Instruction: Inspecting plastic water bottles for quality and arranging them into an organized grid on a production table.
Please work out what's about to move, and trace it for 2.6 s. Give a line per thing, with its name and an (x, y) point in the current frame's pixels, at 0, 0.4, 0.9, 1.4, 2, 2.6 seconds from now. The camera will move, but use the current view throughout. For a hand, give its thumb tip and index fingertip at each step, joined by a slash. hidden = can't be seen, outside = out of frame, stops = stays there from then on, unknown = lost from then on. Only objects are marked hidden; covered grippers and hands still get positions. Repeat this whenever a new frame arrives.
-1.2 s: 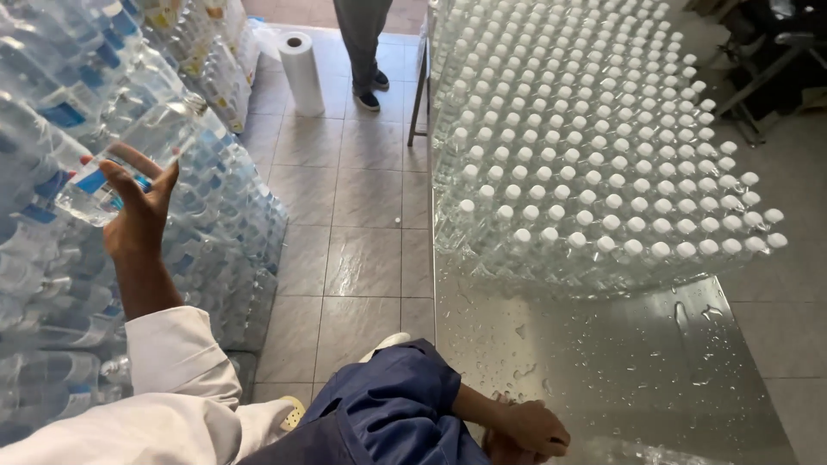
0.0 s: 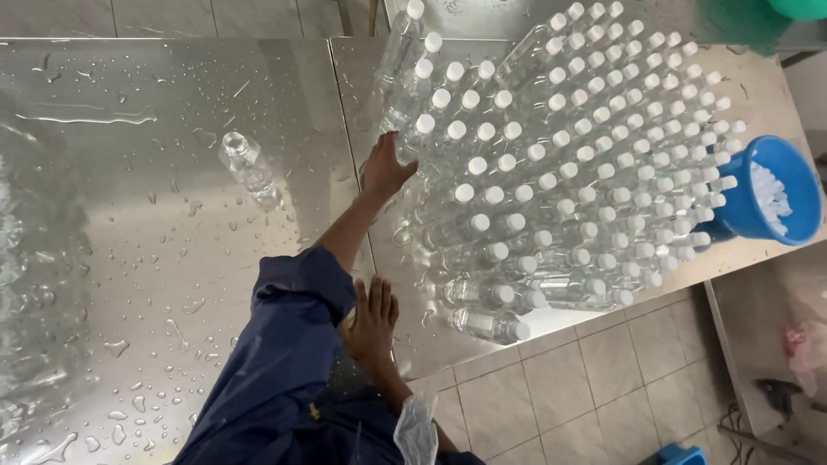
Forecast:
clear plastic water bottle with white cap: (408, 146) (341, 206) (209, 274) (195, 297) (198, 305) (202, 361)
left hand: (417, 162)/(398, 134) (355, 216)/(333, 203) (233, 289)/(190, 266) (232, 314)/(192, 272) (226, 325)/(181, 289) (141, 365)/(182, 371)
right hand: (340, 313)/(360, 278) (338, 319)/(364, 287) (244, 308)/(232, 271) (196, 300)/(179, 277) (183, 302)/(220, 281) (225, 335)/(244, 312)

